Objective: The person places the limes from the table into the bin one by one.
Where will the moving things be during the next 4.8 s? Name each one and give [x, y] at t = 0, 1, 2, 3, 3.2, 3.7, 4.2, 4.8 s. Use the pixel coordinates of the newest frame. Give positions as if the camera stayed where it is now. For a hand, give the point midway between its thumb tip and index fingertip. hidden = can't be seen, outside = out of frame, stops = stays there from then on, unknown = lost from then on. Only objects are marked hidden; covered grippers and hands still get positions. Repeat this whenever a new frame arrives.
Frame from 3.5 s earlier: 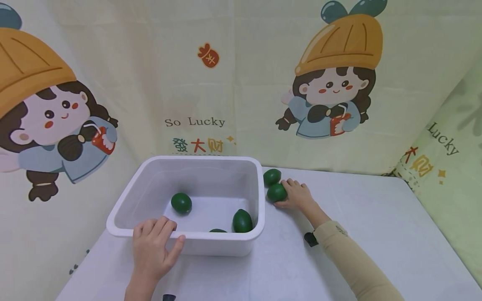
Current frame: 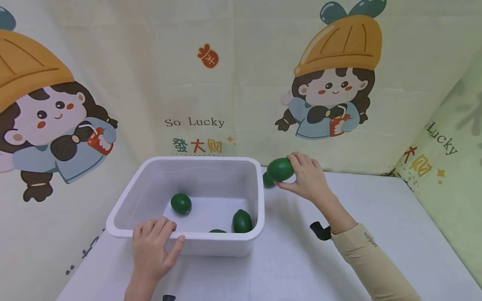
green lime: [280, 170] [267, 168] [245, 179] [228, 194] [225, 196] [221, 193] [217, 195] [199, 207]
right hand: [283, 173] [270, 170] [249, 180] [230, 193] [227, 195] [223, 198] [220, 202] [221, 196]

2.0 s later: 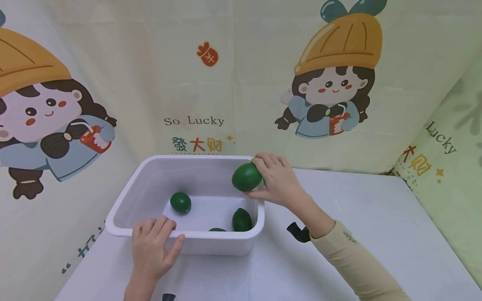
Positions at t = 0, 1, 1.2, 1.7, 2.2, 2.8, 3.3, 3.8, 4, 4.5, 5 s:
green lime: [247, 177] [229, 192] [227, 194] [222, 192] [218, 194] [202, 207] stops
right hand: [249, 179] [230, 192] [227, 193] [223, 197] [220, 201] [221, 195] [228, 188] [244, 175] [250, 171] [264, 163] [270, 161]

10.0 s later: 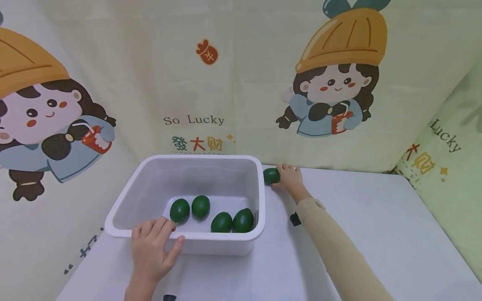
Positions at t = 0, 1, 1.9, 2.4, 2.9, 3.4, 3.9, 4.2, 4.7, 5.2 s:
green lime: [271, 176] [274, 172] [276, 168] [279, 164] [278, 159] [271, 159] [262, 160] [256, 161] [246, 162] [242, 163]
right hand: [275, 177] [278, 174] [281, 170] [284, 165] [283, 160] [277, 160] [267, 161] [262, 162] [251, 162] [247, 164]

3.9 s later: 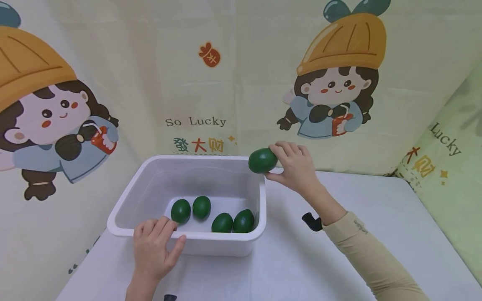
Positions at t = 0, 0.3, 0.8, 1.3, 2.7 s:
green lime: [263, 161] [257, 161] [247, 162] [243, 163] [237, 202]
right hand: [268, 162] [262, 162] [252, 162] [247, 165] [247, 165]

